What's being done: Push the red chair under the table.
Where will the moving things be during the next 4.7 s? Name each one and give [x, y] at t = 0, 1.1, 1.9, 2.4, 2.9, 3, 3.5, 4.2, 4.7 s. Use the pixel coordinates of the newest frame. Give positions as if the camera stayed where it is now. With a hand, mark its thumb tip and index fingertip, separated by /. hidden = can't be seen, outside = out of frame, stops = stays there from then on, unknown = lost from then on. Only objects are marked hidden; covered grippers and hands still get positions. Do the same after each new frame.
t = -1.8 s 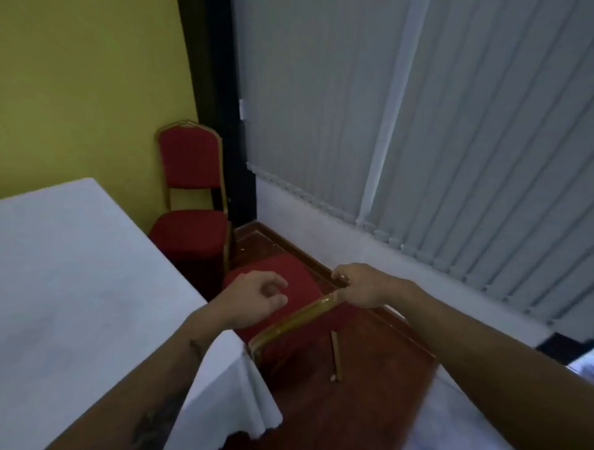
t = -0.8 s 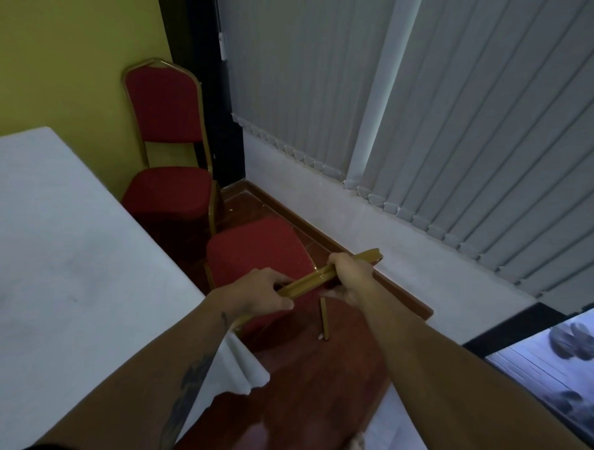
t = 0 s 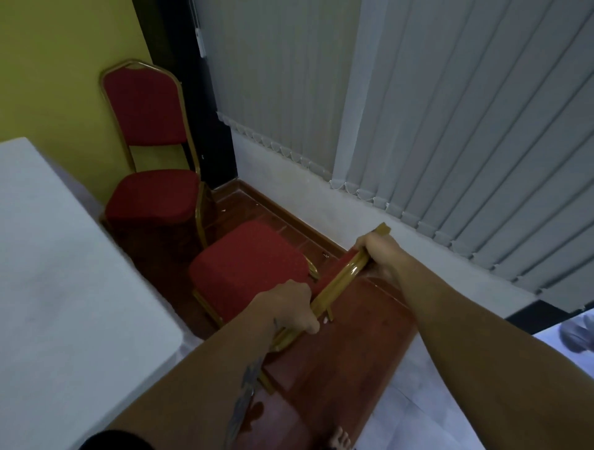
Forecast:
red chair with gold frame: [274, 278] [292, 265] [299, 249] [270, 249] [242, 243] [241, 240] [230, 238] [189, 236] [203, 218]
left hand: [317, 328]/[307, 316] [354, 292]/[344, 291] [383, 238]/[371, 243] [347, 220]/[333, 226] [318, 204]/[302, 216] [313, 206]/[300, 215] [295, 195]/[283, 201] [247, 191]/[234, 199] [213, 141]/[204, 151]
right hand: [358, 251]/[356, 249] [358, 245]/[361, 239] [361, 203]/[362, 199] [323, 192]/[322, 187] [283, 184]/[282, 184] [281, 183]/[278, 184] [262, 173]/[255, 172] [211, 172]/[206, 171] [204, 132]/[196, 137]

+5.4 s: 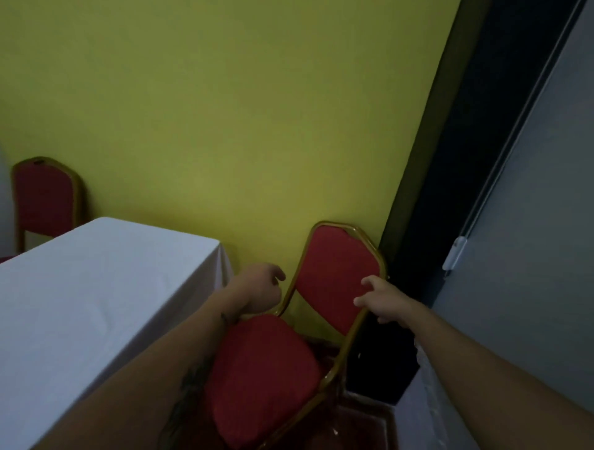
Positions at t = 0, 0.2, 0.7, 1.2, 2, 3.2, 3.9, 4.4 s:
red chair with gold frame: [297, 334] [313, 313] [321, 307] [328, 328] [326, 342] [275, 348] [257, 348] [221, 355]
left hand: [273, 284]/[283, 275] [301, 259]/[302, 253] [329, 232]/[325, 231] [360, 224]/[340, 228] [365, 239]/[339, 233] [368, 313]/[336, 292] [330, 357]/[305, 319] [263, 373]/[258, 342]
right hand: [354, 297]/[360, 279] [362, 286]/[373, 268] [367, 251]/[368, 241] [366, 257]/[371, 248] [363, 275]/[369, 266] [344, 268]/[348, 270] [319, 292]/[322, 292] [271, 300]/[271, 303]

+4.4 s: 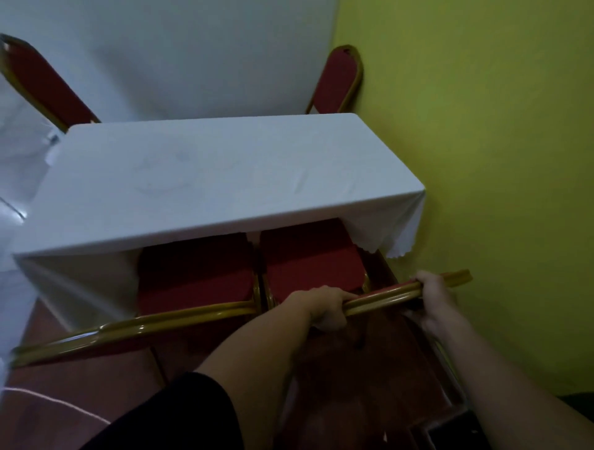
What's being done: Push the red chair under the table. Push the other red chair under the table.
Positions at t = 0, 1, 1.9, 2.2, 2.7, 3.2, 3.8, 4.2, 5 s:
red chair with gold frame: [190, 297] [190, 297] [216, 290] [164, 280] [189, 302] [170, 276] stops
red chair with gold frame: [339, 278] [330, 255] [319, 246] stops
left hand: [338, 319]/[361, 295] [316, 282]/[325, 270] [149, 326]/[165, 321] [159, 301]/[174, 294] [171, 268]/[177, 269] [6, 232]/[29, 225] outside outside outside
right hand: [408, 274]/[406, 278] [380, 236]/[382, 244] [239, 287]/[245, 285] [242, 273]/[245, 272] [231, 262]/[241, 271] [116, 222]/[112, 217] outside outside outside

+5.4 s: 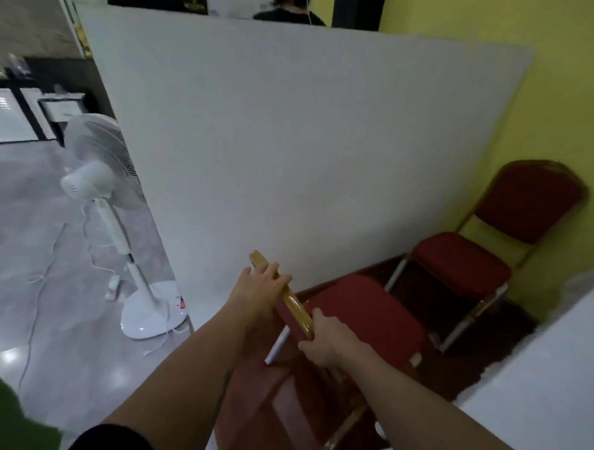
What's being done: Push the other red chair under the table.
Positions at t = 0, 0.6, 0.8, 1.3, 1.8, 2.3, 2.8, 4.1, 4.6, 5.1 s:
red chair with white-wrapped legs: [339, 315] [370, 309] [380, 304] [390, 303] [396, 318] [404, 313] [402, 306] [415, 296] [430, 295] [443, 299]
left hand: [272, 307]/[288, 273] [331, 290]/[339, 277] [350, 288]/[359, 279] [367, 289]/[370, 298] [353, 271]/[369, 289] [361, 241]/[370, 247] [383, 246]/[370, 237] [403, 220]/[407, 212] [427, 221]/[427, 211] [444, 222]/[446, 211]
right hand: [299, 344]/[310, 324] [380, 332]/[367, 317] [415, 334]/[399, 321] [431, 339]/[422, 332] [391, 330]/[392, 336] [359, 293]/[370, 295] [359, 284]/[375, 285] [363, 239]/[393, 242] [384, 235]/[413, 242] [401, 236]/[428, 242]

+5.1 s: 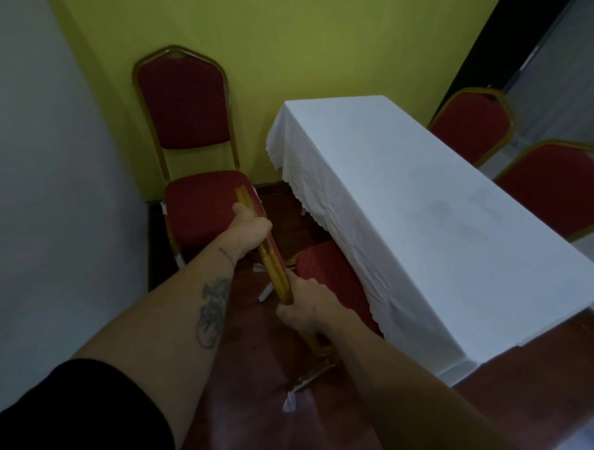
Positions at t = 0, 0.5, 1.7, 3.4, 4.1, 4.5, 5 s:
red chair with white-wrapped legs: [200, 174] [200, 174] [200, 174] [187, 156] [189, 164] [201, 167] [224, 173]
left hand: [266, 227]/[234, 207] [292, 222]/[265, 217] [139, 76]/[147, 75] [139, 75]/[139, 68] [118, 87]/[114, 81] [132, 93]/[133, 90] [120, 84]/[126, 84]
right hand: [275, 306]/[281, 266] [284, 285]/[290, 263] [196, 94]/[205, 84] [156, 55]/[169, 68] [120, 62]/[146, 71] [131, 73]/[156, 76] [137, 97]/[169, 92]

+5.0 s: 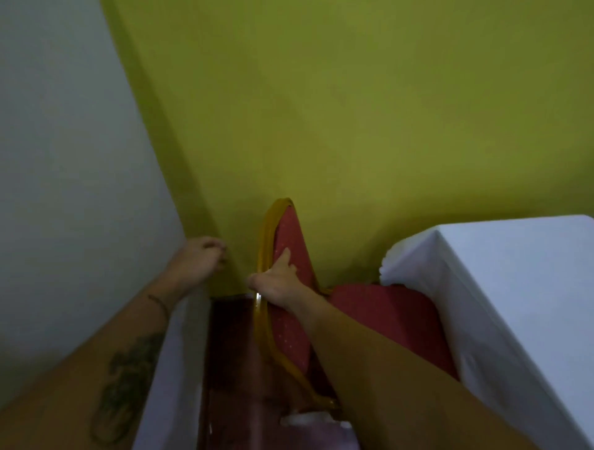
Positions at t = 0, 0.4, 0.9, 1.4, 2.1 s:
red chair with white-wrapped legs: [329, 320] [340, 348] [366, 392] [396, 415] [487, 443]
left hand: [221, 253]/[229, 250] [276, 270]/[278, 262] [278, 305]/[283, 286] [324, 326]/[315, 309] [451, 381]/[411, 350]
right hand: [245, 279]/[291, 250] [243, 331]/[291, 292] [235, 393]/[295, 339] [289, 437]/[339, 363] outside/[461, 448]

